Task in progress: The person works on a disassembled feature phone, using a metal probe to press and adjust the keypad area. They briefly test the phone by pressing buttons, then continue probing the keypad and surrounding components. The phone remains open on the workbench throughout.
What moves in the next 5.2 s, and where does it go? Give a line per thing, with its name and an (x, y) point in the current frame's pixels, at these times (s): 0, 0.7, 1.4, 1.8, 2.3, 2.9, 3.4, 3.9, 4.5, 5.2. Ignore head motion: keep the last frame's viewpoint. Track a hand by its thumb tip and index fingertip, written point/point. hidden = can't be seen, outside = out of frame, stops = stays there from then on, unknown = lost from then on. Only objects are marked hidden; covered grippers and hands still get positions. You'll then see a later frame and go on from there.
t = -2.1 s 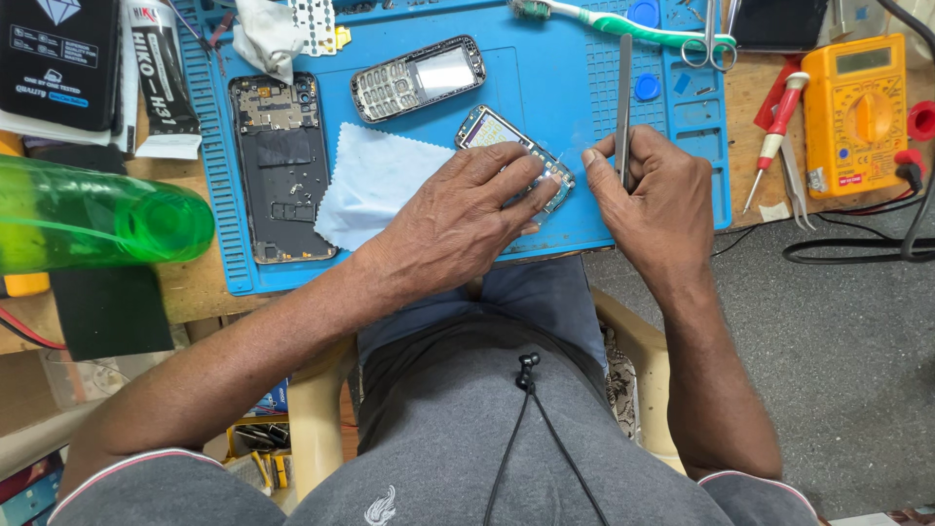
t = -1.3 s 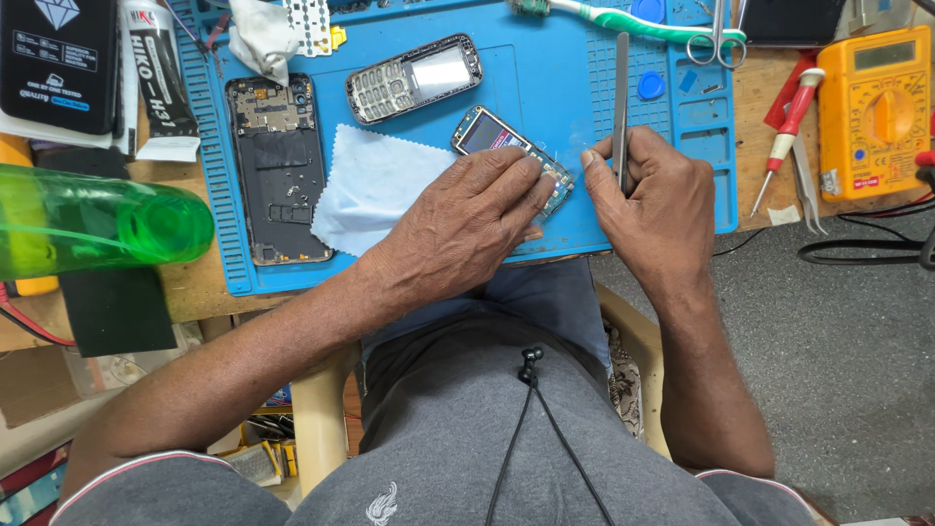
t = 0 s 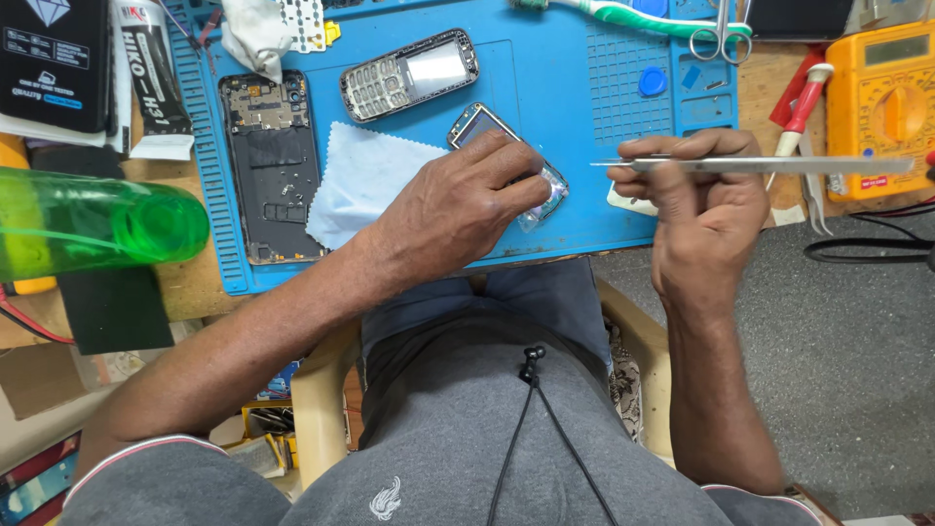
long steel tweezers: (752, 165) (687, 217) (652, 260) (707, 236) (631, 222) (623, 219) (641, 221) (680, 239) (677, 250) (636, 231)
left hand: (527, 203)/(540, 189) (530, 213)/(539, 193) (521, 217)/(545, 192) (552, 179)/(570, 162) (523, 224)/(550, 193) (543, 200)/(562, 161) (555, 182)/(575, 156) (540, 192)/(555, 185) (523, 201)/(547, 180) (520, 198)/(557, 168)
right hand: (677, 160)/(680, 156) (595, 197)/(619, 186) (582, 218)/(608, 216) (638, 200)/(670, 190) (576, 191)/(592, 165) (584, 182)/(590, 161) (607, 190)/(608, 161) (621, 196)/(638, 172) (594, 202)/(597, 188) (589, 190)/(599, 158)

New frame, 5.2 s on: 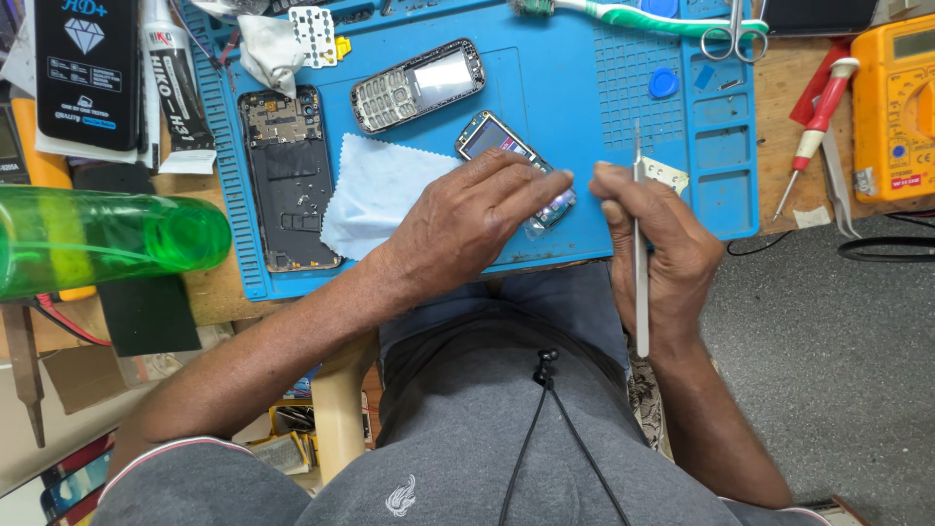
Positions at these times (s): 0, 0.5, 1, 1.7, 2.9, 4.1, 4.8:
long steel tweezers: (640, 241) (627, 208) (620, 242) (601, 268) (632, 222) (488, 328) (657, 258)
left hand: (523, 207)/(559, 178) (524, 195)/(550, 162) (520, 198)/(547, 169) (543, 215)/(545, 200) (536, 201)/(555, 176) (405, 297)/(404, 278) (507, 219)/(533, 202)
right hand: (592, 199)/(600, 168) (582, 180)/(598, 174) (571, 194)/(589, 202) (568, 226)/(578, 229) (591, 184)/(614, 186) (461, 300)/(460, 279) (628, 232)/(613, 186)

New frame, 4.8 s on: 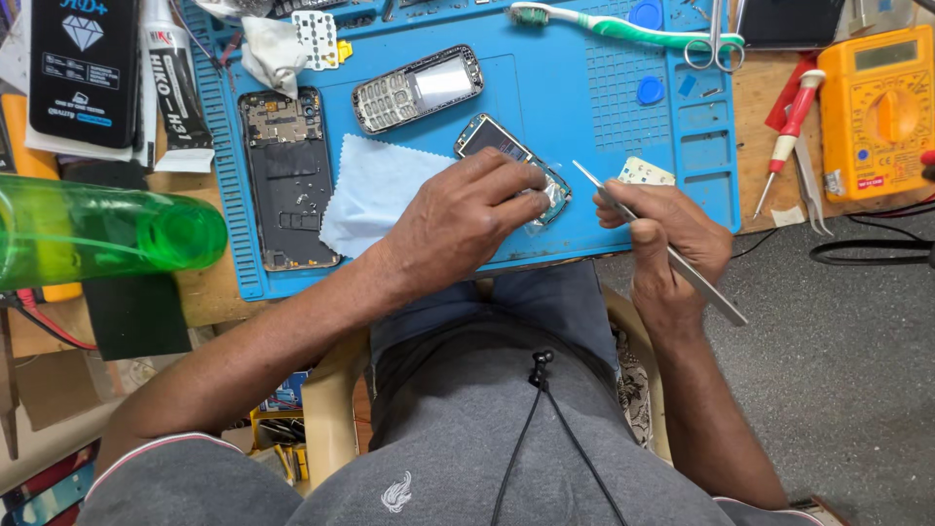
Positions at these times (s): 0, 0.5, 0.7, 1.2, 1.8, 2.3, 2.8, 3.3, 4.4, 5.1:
long steel tweezers: (660, 244) (647, 250) stops
right hand: (634, 220)/(618, 180) (592, 219)/(600, 199) (588, 220)/(593, 202) (585, 221)/(590, 204) stops

